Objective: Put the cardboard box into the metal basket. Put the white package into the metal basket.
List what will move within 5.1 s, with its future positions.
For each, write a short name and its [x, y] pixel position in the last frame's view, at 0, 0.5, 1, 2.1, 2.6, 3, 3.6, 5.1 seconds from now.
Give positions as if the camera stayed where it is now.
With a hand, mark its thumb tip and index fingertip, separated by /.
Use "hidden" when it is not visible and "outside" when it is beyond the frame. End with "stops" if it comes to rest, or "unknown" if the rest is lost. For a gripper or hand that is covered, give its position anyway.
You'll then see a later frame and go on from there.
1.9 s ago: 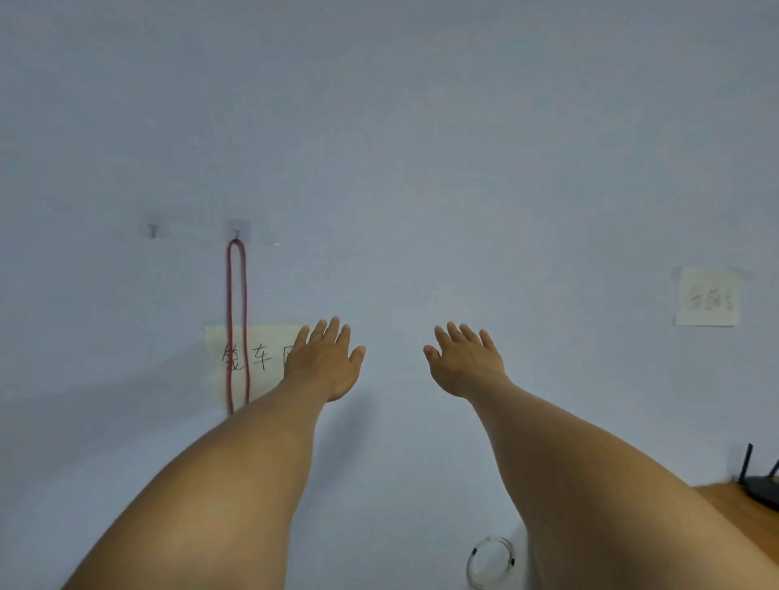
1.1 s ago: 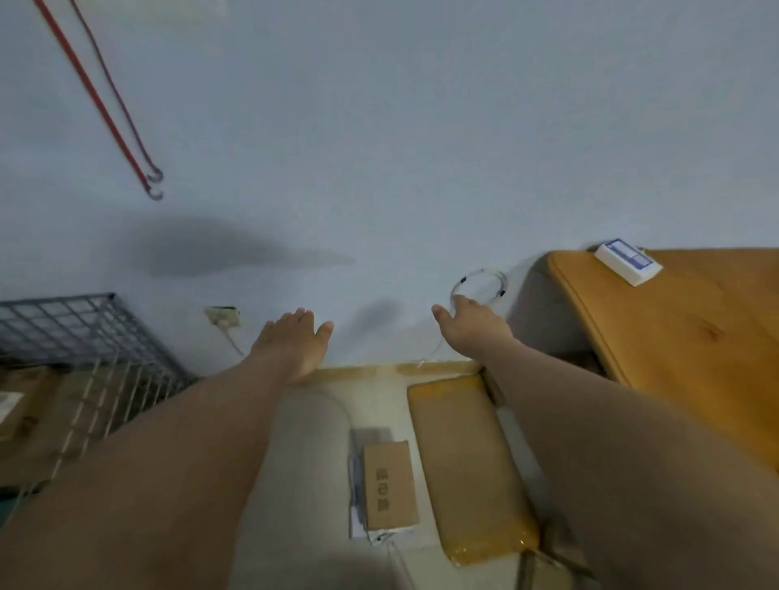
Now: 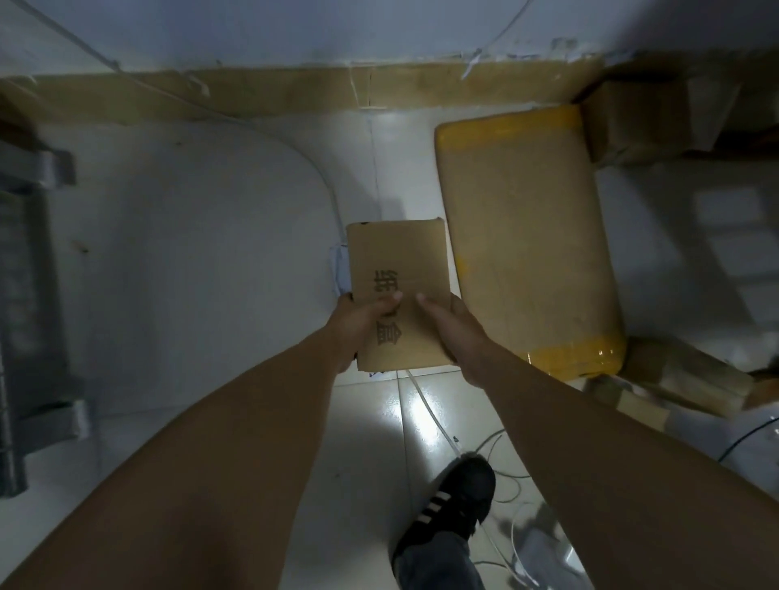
small cardboard box with Chinese print: [399, 293] outside hidden hidden hidden hidden outside hidden
left hand: [403, 299]/[388, 298] [526, 10]/[470, 2] unknown
right hand: [415, 294]/[428, 293] [570, 59]/[593, 28] unknown

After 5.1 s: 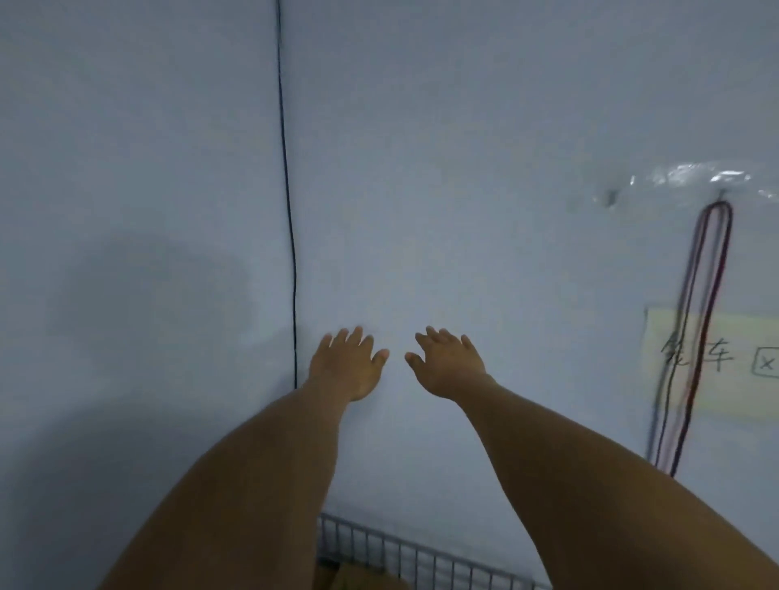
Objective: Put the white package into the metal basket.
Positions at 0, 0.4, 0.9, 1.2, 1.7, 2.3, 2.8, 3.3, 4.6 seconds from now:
left hand: [383, 349]/[369, 331] [494, 253]/[465, 234] outside/[774, 249] outside outside outside outside outside outside
right hand: [410, 349]/[420, 329] [550, 261]/[556, 235] outside outside outside outside outside outside outside

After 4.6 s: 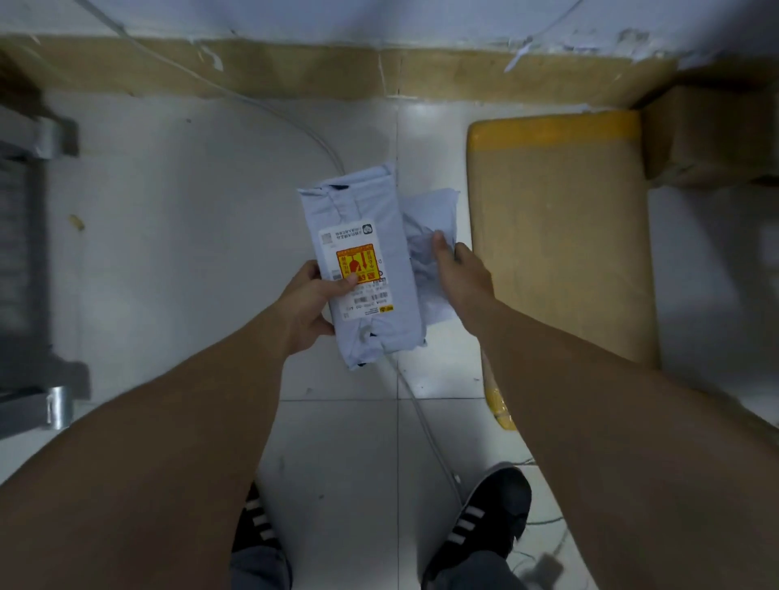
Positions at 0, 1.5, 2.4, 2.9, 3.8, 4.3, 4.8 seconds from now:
narrow white package with shipping label: [362, 268] hidden hidden hidden outside outside outside
wide white package with yellow sticker: [426, 258] hidden hidden hidden outside outside outside

